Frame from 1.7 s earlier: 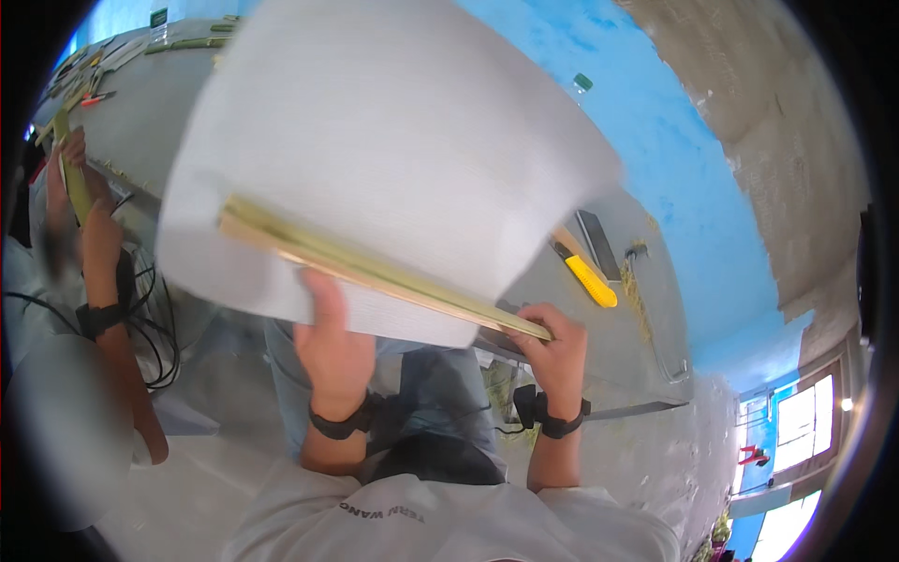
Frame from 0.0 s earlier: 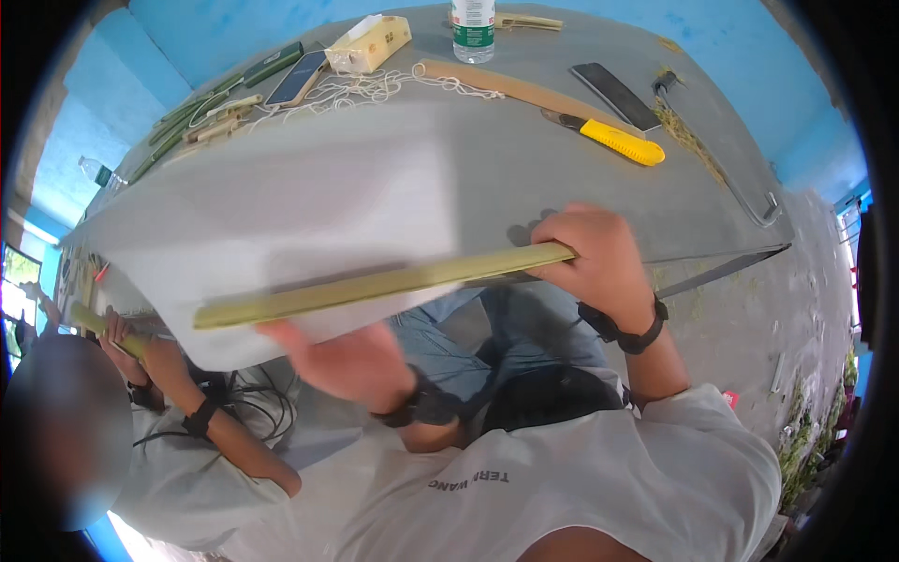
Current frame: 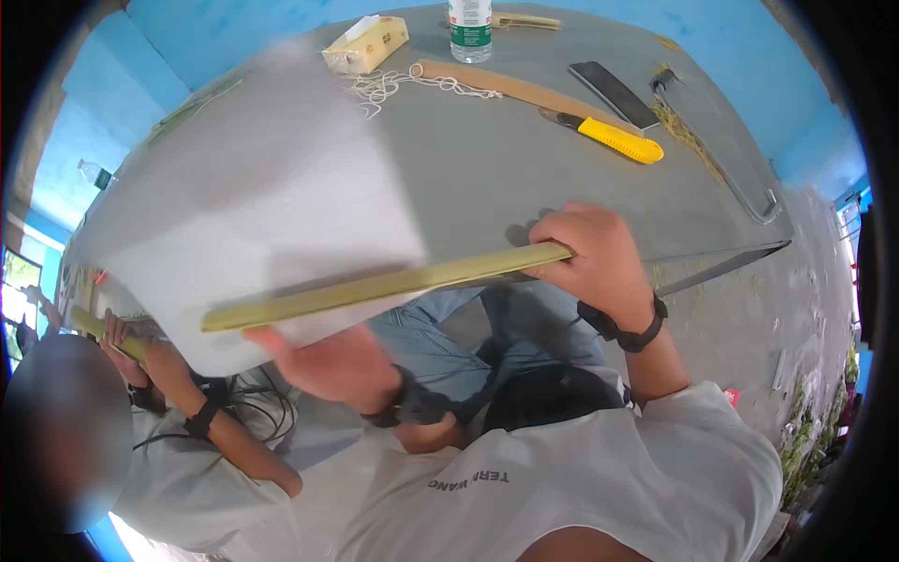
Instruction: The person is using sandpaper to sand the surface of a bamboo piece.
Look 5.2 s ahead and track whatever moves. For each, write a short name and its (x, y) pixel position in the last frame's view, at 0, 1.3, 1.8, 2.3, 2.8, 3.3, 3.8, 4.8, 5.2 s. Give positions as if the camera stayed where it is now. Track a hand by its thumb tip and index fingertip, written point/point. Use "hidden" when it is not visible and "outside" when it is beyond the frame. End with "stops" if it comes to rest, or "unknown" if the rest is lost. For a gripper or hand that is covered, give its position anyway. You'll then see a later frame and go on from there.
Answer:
white sandpaper sheet: (260, 211) (349, 359) (313, 395) (287, 379) (326, 357) (371, 362) (308, 172) (317, 118) outside
split bamboo piece: (389, 284) (548, 245) (490, 264) (439, 282) (512, 255) (443, 247) (385, 242) (410, 162) (307, 37)
left hand: (249, 340)/(250, 271) (267, 359)/(279, 294) (234, 376)/(222, 327) (207, 383)/(196, 351) (241, 356)/(241, 308) (335, 312)/(370, 246) (315, 295)/(329, 230) (335, 251)/(330, 201) (124, 47)/(177, 10)
right hand: (524, 264)/(544, 245) (535, 256)/(546, 238) (543, 251)/(543, 236) (544, 248)/(545, 234) (541, 252)/(543, 237) (545, 250)/(552, 234) (537, 237)/(552, 225) (583, 205)/(576, 198) (481, 109)/(525, 140)

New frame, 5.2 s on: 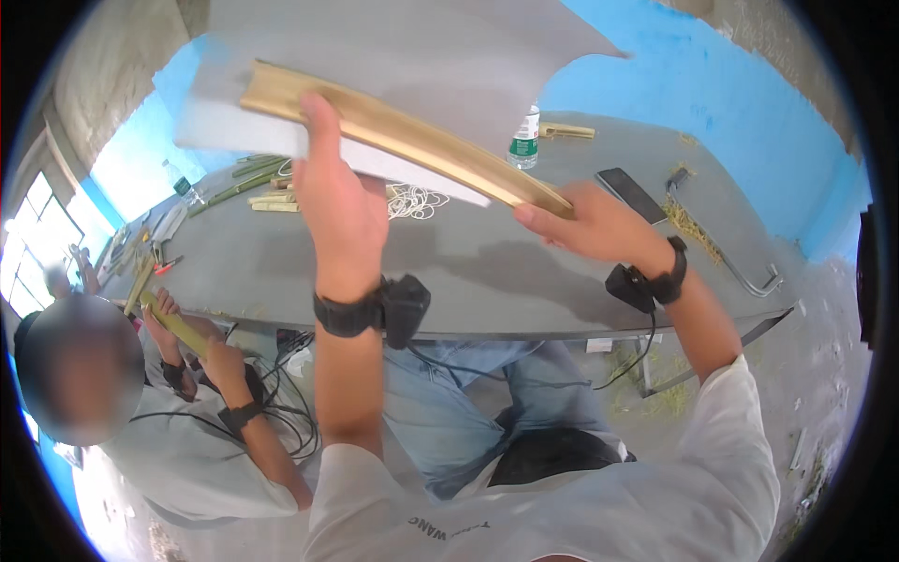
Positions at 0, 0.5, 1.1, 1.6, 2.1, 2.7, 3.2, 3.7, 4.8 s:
white sandpaper sheet: (393, 63) (402, 97) (331, 103) (432, 130) (415, 84) (305, 128) (299, 130) (356, 317) (387, 277)
split bamboo piece: (414, 140) (547, 183) (452, 186) (464, 211) (475, 233) (447, 195) (500, 184) (506, 291) (486, 273)
left hand: (309, 109)/(331, 91) (311, 38)/(358, 22) outside outside outside (283, 2)/outside (260, 6)/outside (366, 310)/(361, 271) (333, 303)/(343, 267)
right hand: (521, 210)/(551, 234) (526, 189)/(531, 226) (506, 250)/(514, 277) (502, 259)/(517, 274) (500, 258)/(506, 272) (513, 222)/(523, 277) (572, 234)/(588, 263) (574, 282)/(596, 274) (579, 270)/(593, 282)

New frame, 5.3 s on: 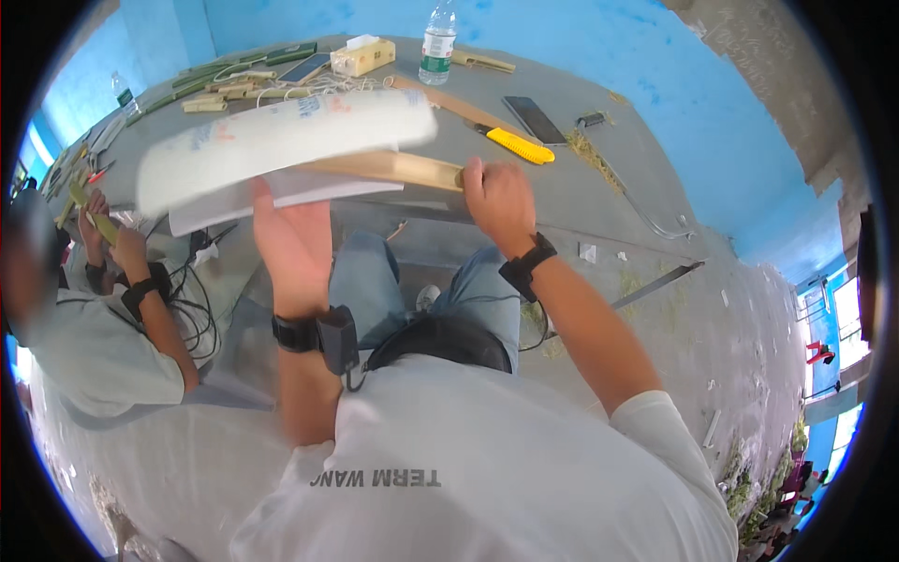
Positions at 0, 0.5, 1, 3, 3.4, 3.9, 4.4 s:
white sandpaper sheet: (288, 140) (301, 98) (258, 120) (338, 149) (320, 166) (338, 136) (333, 135)
split bamboo piece: (362, 164) (356, 143) (353, 152) (453, 176) (449, 181) (458, 179) (453, 175)
left hand: (242, 176)/(264, 147) (215, 181)/(239, 153) (259, 167)/(292, 142) (326, 127)/(344, 111) (296, 131)/(315, 115) (307, 116)/(318, 109) (309, 114)/(318, 108)
right hand: (469, 166)/(476, 190) (471, 172)/(470, 197) (470, 172)/(468, 197) (437, 191)/(467, 182) (436, 198)/(461, 175) (435, 196)/(465, 176) (436, 195)/(467, 179)

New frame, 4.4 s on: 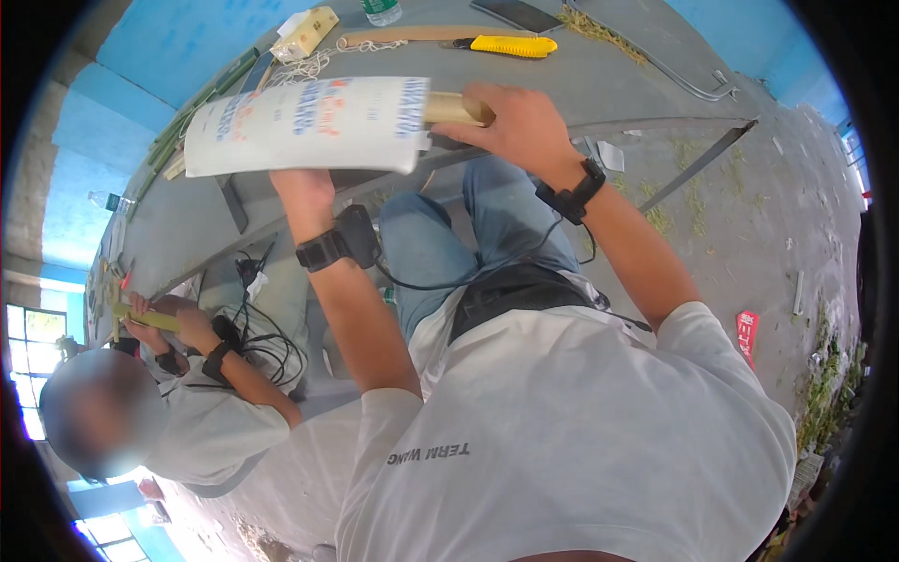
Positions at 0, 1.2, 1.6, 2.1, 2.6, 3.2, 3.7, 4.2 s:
white sandpaper sheet: (309, 126) (327, 109) (314, 107) (335, 96) (309, 83) (351, 71) (350, 72) (358, 62)
split bamboo piece: (452, 108) (470, 109) (455, 108) (477, 106) (362, 108) (370, 98) (366, 99) (374, 86)
left hand: (273, 123)/(281, 109) (268, 121)/(286, 107) (270, 126)/(280, 113) (272, 114)/(291, 110) (260, 125)/(290, 117) (279, 110)/(314, 114) (289, 109)/(319, 108) (306, 106)/(330, 95)
right hand: (442, 137)/(470, 105) (443, 132)/(467, 101) (444, 133)/(467, 99) (443, 131)/(469, 98) (442, 133)/(469, 100) (442, 128)/(471, 99) (447, 127)/(469, 96) (454, 120)/(479, 91)

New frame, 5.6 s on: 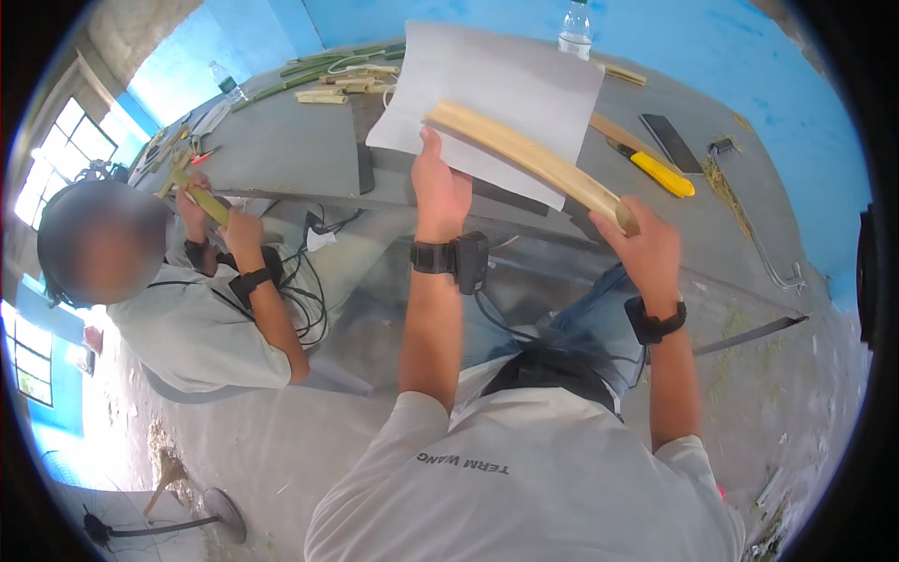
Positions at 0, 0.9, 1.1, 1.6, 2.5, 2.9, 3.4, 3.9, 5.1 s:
white sandpaper sheet: (492, 101) (548, 116) (522, 103) (550, 122) (549, 114) (520, 100) (535, 93) (577, 75) (560, 26)
split bamboo piece: (534, 157) (552, 137) (547, 146) (549, 146) (552, 136) (546, 143) (544, 134) (565, 105) (624, 157)
left hand: (427, 124)/(453, 116) (462, 119)/(472, 125) (440, 115)/(466, 121) (483, 123)/(490, 124) (481, 122)/(477, 116) (475, 122)/(474, 115) (487, 120)/(501, 112) (490, 98)/(548, 85) outside
right hand: (594, 217)/(623, 207) (597, 210)/(624, 208) (595, 209)/(623, 209) (593, 211)/(620, 209) (595, 209)/(623, 211) (598, 209)/(626, 214) (599, 211)/(625, 208) (618, 201)/(630, 206) (616, 168)/(619, 191)

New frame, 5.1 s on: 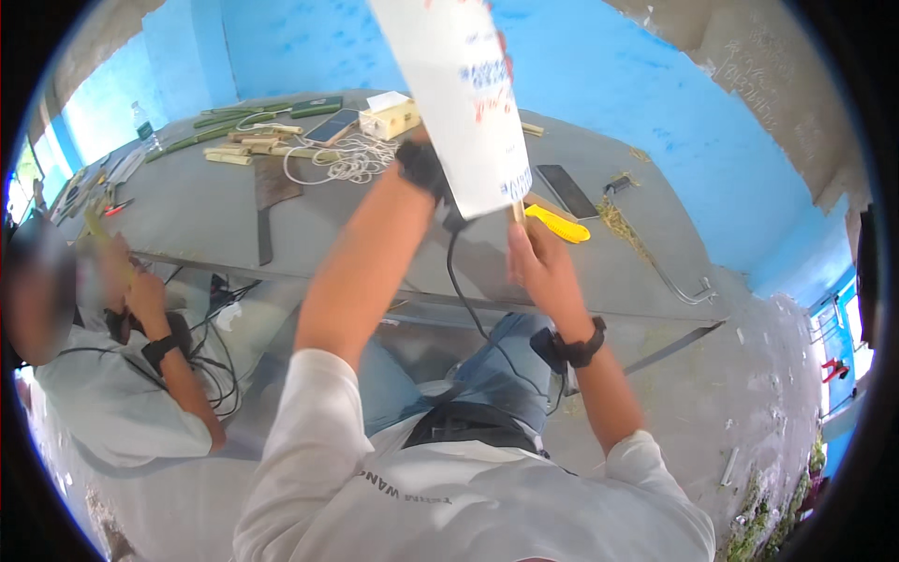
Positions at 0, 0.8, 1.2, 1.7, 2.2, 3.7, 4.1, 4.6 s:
white sandpaper sheet: (457, 91) (348, 65) (308, 94) (215, 145) (197, 248) (233, 140) (271, 138) (376, 190)
split bamboo piece: (517, 214) (471, 79) (450, 86) (445, 120) (462, 134) (465, 105) (476, 98) (575, 101)
left hand: (436, 34)/(493, 18) (305, 47)/(340, 34) (280, 67)/(310, 54) (172, 111)/(202, 90) (124, 128)/(167, 93) (205, 86)/(260, 59) (210, 84)/(265, 60) (220, 77)/(277, 57)
right hand: (509, 226)/(512, 246) (423, 89)/(440, 103) (442, 125)/(469, 146) (470, 152)/(482, 154) (511, 157)/(535, 142) (506, 124)/(514, 108) (503, 120)/(516, 107) (520, 114)/(540, 106)

